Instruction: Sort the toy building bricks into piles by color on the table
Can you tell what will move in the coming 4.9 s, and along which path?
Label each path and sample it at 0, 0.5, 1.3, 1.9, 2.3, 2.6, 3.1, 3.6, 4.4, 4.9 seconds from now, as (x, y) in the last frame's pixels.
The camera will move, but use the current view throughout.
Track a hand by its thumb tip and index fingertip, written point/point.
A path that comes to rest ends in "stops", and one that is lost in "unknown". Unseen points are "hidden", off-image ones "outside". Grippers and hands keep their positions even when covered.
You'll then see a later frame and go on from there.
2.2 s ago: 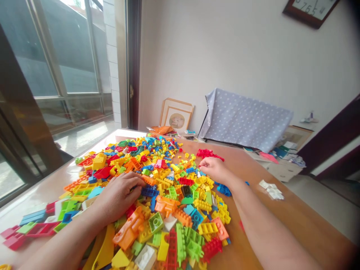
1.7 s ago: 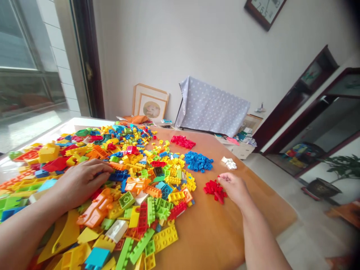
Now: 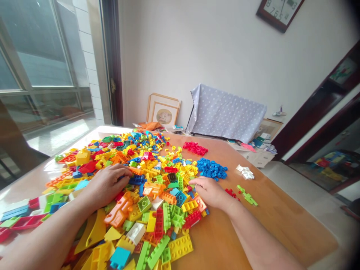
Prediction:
left hand: (131, 178)/(133, 178) (131, 178)/(132, 179) (127, 179)/(132, 180) (126, 172)/(129, 168) (130, 175)/(133, 175) (130, 175)/(131, 178) stops
right hand: (197, 187)/(189, 184) (195, 188)/(190, 190) (123, 151)/(124, 150) (142, 172)/(143, 173) (155, 168)/(154, 170) (151, 153)/(153, 155) (156, 168)/(151, 171) (163, 172)/(157, 172) (150, 161)/(156, 164) (150, 167)/(150, 168)

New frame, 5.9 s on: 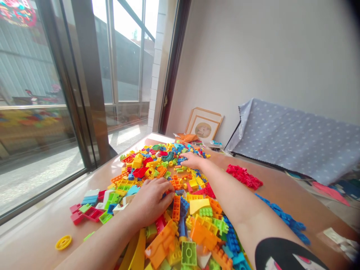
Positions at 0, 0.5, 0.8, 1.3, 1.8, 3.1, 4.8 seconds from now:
heap of mixed toy bricks: (174, 206) (175, 206) (175, 206) (175, 206) (175, 205) (175, 207) (181, 237)
left hand: (175, 193)/(174, 196) (174, 193)/(173, 197) (175, 193)/(174, 196) (176, 193)/(175, 195) (175, 193)/(173, 196) (175, 194)/(174, 197) (173, 182)/(168, 186)
right hand: (183, 164)/(180, 156) (196, 186)/(188, 183) (204, 176)/(202, 176) (196, 170)/(194, 168) (187, 164)/(181, 155) (189, 170)/(185, 169) outside/(206, 260)

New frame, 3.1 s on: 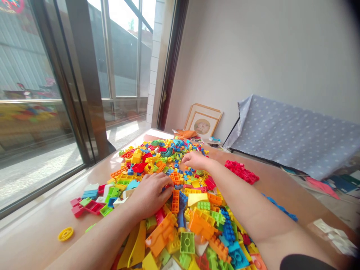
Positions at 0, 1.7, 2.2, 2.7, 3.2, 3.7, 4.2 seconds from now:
heap of mixed toy bricks: (174, 201) (178, 217) (184, 221) (188, 227) (181, 239) (176, 238) (178, 229)
yellow toy wheel: (66, 234) (66, 234) (71, 250) (76, 268) outside outside (92, 258)
left hand: (174, 188)/(173, 191) (172, 177)/(167, 181) (131, 147)/(146, 151) (109, 144)/(129, 147) (57, 141)/(90, 138) (38, 143)/(73, 137) (67, 137)/(98, 138)
right hand: (188, 166)/(183, 165) outside/(203, 249) outside outside outside outside outside

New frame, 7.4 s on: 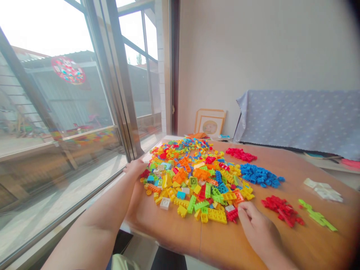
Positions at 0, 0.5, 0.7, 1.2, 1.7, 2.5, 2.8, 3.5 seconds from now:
small blue brick: hidden hidden (170, 154) (209, 163) (213, 169) (206, 166) (204, 165) hidden
small blue brick: hidden hidden (171, 155) (211, 166) (216, 169) (226, 167) (222, 168) hidden
left hand: (150, 164)/(144, 165) (154, 153)/(151, 152) (169, 155)/(169, 153) (208, 168)/(205, 166) (216, 172)/(216, 172) (209, 167)/(207, 166) (207, 166)/(206, 163) (198, 163)/(196, 160)
right hand: (242, 210)/(240, 212) (241, 210)/(239, 211) (242, 210)/(239, 210) (226, 182)/(223, 178) (218, 173)/(214, 172) (230, 168)/(225, 169) (225, 170)/(222, 169) (227, 171)/(224, 170)

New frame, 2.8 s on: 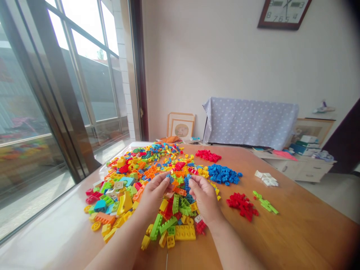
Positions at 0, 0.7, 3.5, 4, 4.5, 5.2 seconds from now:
heap of mixed toy bricks: (151, 187) (151, 187) (159, 197) (154, 181) (154, 174) (150, 169)
left hand: (172, 179)/(172, 174) (162, 176)/(162, 171) (80, 193)/(68, 203) (108, 158)/(106, 157) (140, 149)/(141, 148) (156, 161)/(157, 160)

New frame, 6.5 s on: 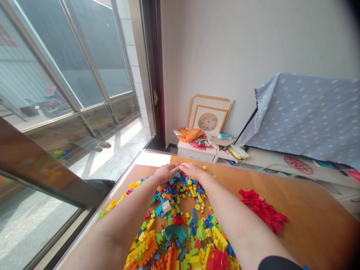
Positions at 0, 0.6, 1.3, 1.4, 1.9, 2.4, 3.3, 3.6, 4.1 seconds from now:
heap of mixed toy bricks: (174, 229) (171, 243) (180, 228) (180, 228) (179, 222) (177, 235) (170, 235) (156, 234) (151, 242)
left hand: (179, 168)/(178, 168) (183, 208)/(183, 201) (186, 176)/(186, 176) (184, 168)/(184, 167) (196, 177)/(198, 173) (202, 204)/(204, 205) (174, 185)/(177, 182) (136, 174)/(139, 172) (144, 191)/(148, 183)
right hand: (180, 167)/(182, 165) (188, 205)/(189, 198) (209, 180)/(204, 179) (211, 170)/(207, 169) (199, 177)/(197, 172) (203, 202)/(199, 198) (192, 192)/(188, 192) (167, 178)/(164, 174) (147, 185)/(148, 185)

